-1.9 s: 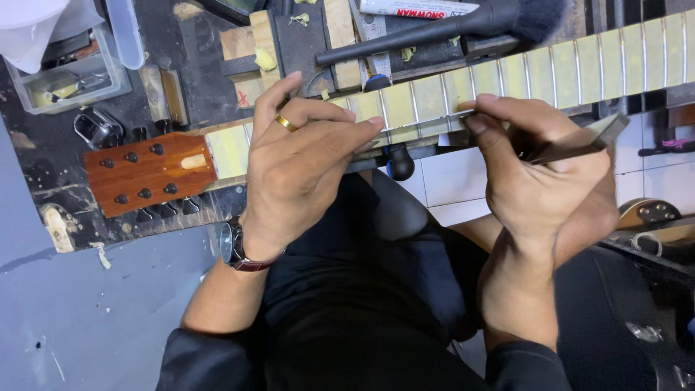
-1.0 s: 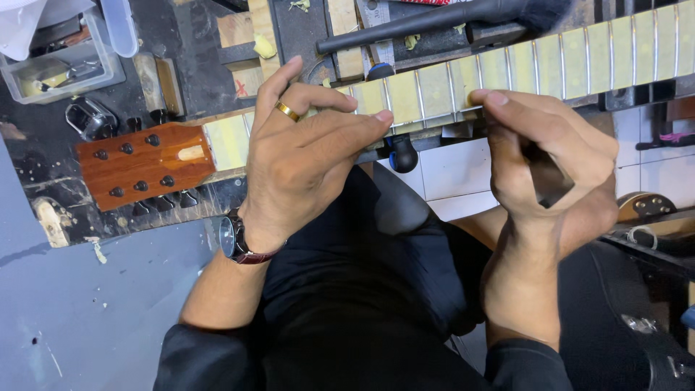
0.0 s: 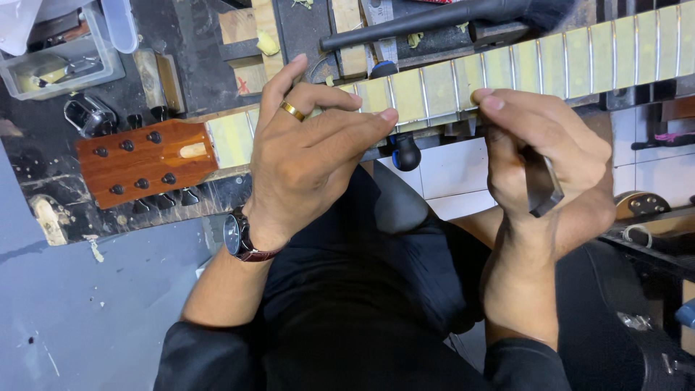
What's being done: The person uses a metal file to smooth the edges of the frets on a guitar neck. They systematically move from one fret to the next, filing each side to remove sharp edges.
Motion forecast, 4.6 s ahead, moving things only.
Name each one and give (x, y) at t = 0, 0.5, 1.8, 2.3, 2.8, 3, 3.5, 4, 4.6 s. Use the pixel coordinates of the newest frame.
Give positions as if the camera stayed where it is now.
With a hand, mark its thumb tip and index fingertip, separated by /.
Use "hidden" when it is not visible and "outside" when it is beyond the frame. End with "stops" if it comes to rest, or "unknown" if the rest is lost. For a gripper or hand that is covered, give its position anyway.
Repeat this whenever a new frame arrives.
metal fret file with red handle: (542, 185) (540, 193) (540, 154) (548, 137) (534, 136) (519, 105) (508, 97) (497, 94) (511, 62)
thin steel straightedge blade: (437, 117) (439, 125) (434, 104) (433, 93) (434, 94) (432, 79) (431, 79) (425, 76) (430, 58)
left hand: (374, 119)/(389, 120) (377, 128)/(390, 131) (371, 112)/(386, 111) (366, 97)/(384, 104) (363, 98)/(384, 98) (378, 82)/(382, 88) (359, 84)/(382, 89) (376, 86)/(382, 85) (361, 76)/(378, 73)
right hand: (498, 105)/(486, 110) (495, 112)/(488, 114) (497, 98)/(489, 94) (497, 88)/(489, 77) (485, 83)/(489, 80) (490, 70)/(487, 65) (495, 69)/(485, 70) (483, 54)/(481, 87) (494, 47)/(492, 76)

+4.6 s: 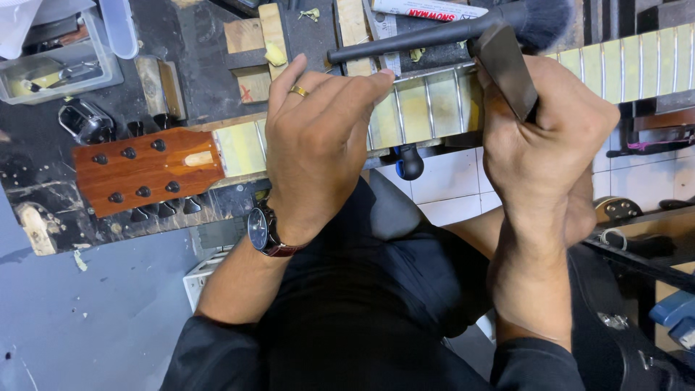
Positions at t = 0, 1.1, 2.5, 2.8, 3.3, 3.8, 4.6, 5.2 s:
metal fret file with red handle: (510, 78) (498, 110) (513, 168) (517, 183) (576, 171) (459, 183) (442, 137) (443, 179)
thin steel straightedge blade: (434, 73) (433, 82) (439, 126) (442, 135) (427, 160) (420, 176) (420, 162) (430, 168)
left hand: (368, 88)/(386, 86) (374, 95)/(388, 92) (381, 126)/(395, 134) (382, 136)/(395, 142) (386, 144)/(384, 158) (388, 144)/(375, 172) (404, 149)/(388, 162) (394, 149)/(382, 166)
right hand: (494, 64)/(492, 90) (483, 67)/(475, 90) (508, 143)/(491, 113) (502, 132)/(489, 120) (501, 153)/(528, 134) (461, 238)/(479, 201) (445, 198)/(454, 162) (456, 238)/(462, 205)

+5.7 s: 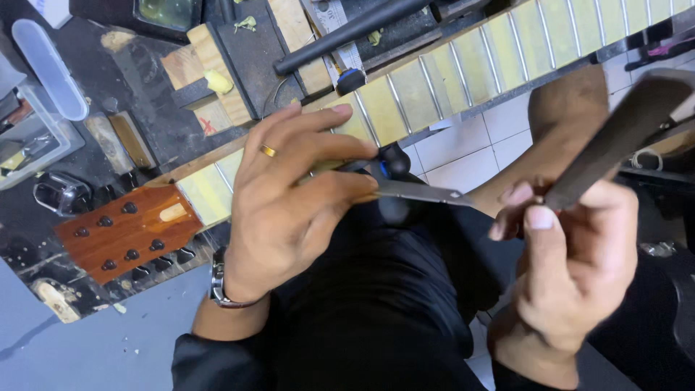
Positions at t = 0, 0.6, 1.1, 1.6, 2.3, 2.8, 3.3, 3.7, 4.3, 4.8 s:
metal fret file with red handle: (603, 150) (496, 140) (515, 152) (515, 161) (504, 170) (508, 176) (499, 176) (467, 188) (469, 187) (452, 164)
thin steel straightedge blade: (418, 192) (412, 136) (413, 137) (414, 137) (417, 137) (418, 143) (411, 145) (378, 158) (379, 162) (378, 151)
left hand: (357, 179)/(366, 186) (346, 150)/(354, 162) (355, 150)/(359, 161) (348, 156)/(359, 159) (352, 156)/(361, 160) (357, 163)/(363, 162) (339, 162)/(356, 166) (308, 178)/(325, 177) (311, 183)/(328, 182) (308, 171)/(321, 169)
right hand: (541, 208)/(553, 199) (507, 121)/(478, 102) (462, 95)/(473, 111) (461, 115)/(472, 115) (464, 111)/(473, 111) (463, 127)/(474, 120) (460, 112)/(467, 121) (434, 143)/(437, 132) (435, 144)/(438, 135) (458, 135)/(437, 120)

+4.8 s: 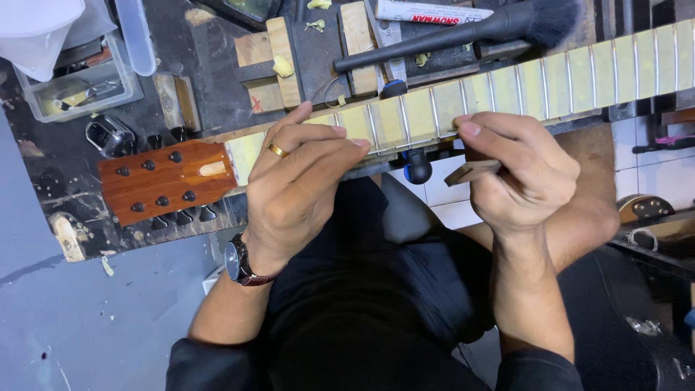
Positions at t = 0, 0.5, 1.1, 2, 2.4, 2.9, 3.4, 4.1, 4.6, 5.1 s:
metal fret file with red handle: (474, 172) (471, 151) (476, 183) (481, 184) (480, 184) (479, 183) (483, 182) (485, 187) (485, 182) (512, 206)
thin steel straightedge blade: (413, 146) (407, 138) (414, 153) (416, 152) (416, 152) (415, 152) (416, 150) (417, 153) (416, 151) (401, 203)
left hand: (349, 149)/(362, 149) (345, 143)/(361, 144) (349, 158)/(364, 157) (350, 158)/(366, 159) (356, 163)/(366, 162) (348, 159)/(364, 160) (350, 154)/(365, 158) (354, 161)/(365, 161) (356, 158)/(364, 160) (371, 184)/(360, 199)
right hand: (483, 148)/(468, 130) (485, 138)/(464, 122) (486, 166)/(470, 136) (488, 151)/(470, 138) (490, 163)/(472, 140) (489, 158)/(470, 138) (482, 141)/(469, 138) (464, 142)/(470, 140) (479, 140)/(469, 138) (478, 248)/(505, 210)

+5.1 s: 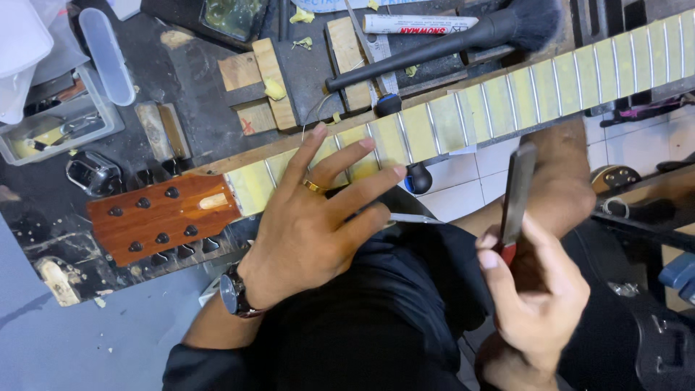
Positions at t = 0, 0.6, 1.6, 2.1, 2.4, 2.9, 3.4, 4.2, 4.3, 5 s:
metal fret file with red handle: (515, 206) (432, 205) (445, 192) (421, 166) (418, 152) (435, 196) (599, 183) (523, 199) (517, 201) (514, 201)
thin steel straightedge blade: (413, 218) (403, 201) (413, 203) (410, 201) (409, 202) (411, 203) (422, 210) (420, 161) stops
left hand: (381, 202)/(372, 217) (389, 194)/(373, 208) (398, 196)/(372, 208) (392, 190)/(377, 206) (393, 193)/(377, 207) (396, 196)/(374, 208) (382, 204)/(381, 207) (386, 169)/(378, 167) (386, 168)/(381, 167) (368, 176)/(377, 176)
right hand: (486, 250)/(508, 211) (441, 262)/(450, 231) (459, 262)/(467, 229) (449, 246)/(439, 208) (440, 238)/(437, 200) (454, 261)/(458, 229) (528, 231)/(540, 213) (477, 146)/(468, 145) (473, 146)/(466, 148) (472, 149)/(467, 150)

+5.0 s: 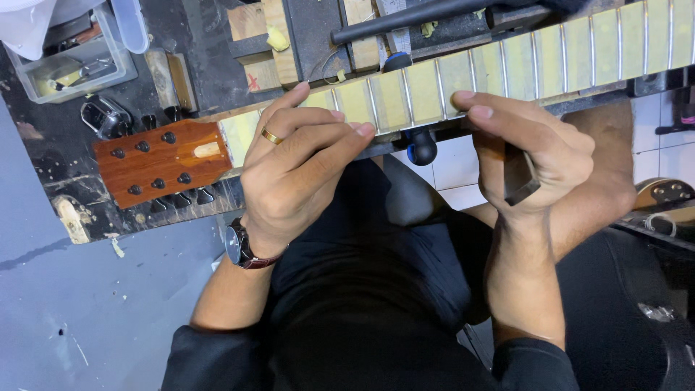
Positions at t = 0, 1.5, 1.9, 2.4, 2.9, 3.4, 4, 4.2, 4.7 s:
metal fret file with red handle: (519, 177) (488, 178) (481, 184) (486, 189) (487, 191) (492, 191) (404, 177) (398, 184) (415, 155)
thin steel straightedge blade: (418, 126) (388, 131) (387, 135) (389, 139) (388, 140) (385, 133) (340, 173) (341, 168) (337, 162)
left hand: (359, 134)/(367, 133) (334, 142)/(335, 144) (332, 144)/(333, 146) (332, 147)/(331, 147) (334, 147)/(331, 149) (321, 141)/(332, 130) (338, 159)/(328, 174) (339, 154)/(323, 173) (333, 148)/(318, 169)
right hand: (478, 115)/(472, 117) (456, 112)/(442, 119) (445, 118)/(442, 125) (440, 122)/(441, 130) (439, 120)/(440, 130) (439, 127)/(443, 131) (400, 240)/(420, 199) (396, 242)/(406, 206) (409, 219)/(426, 181)

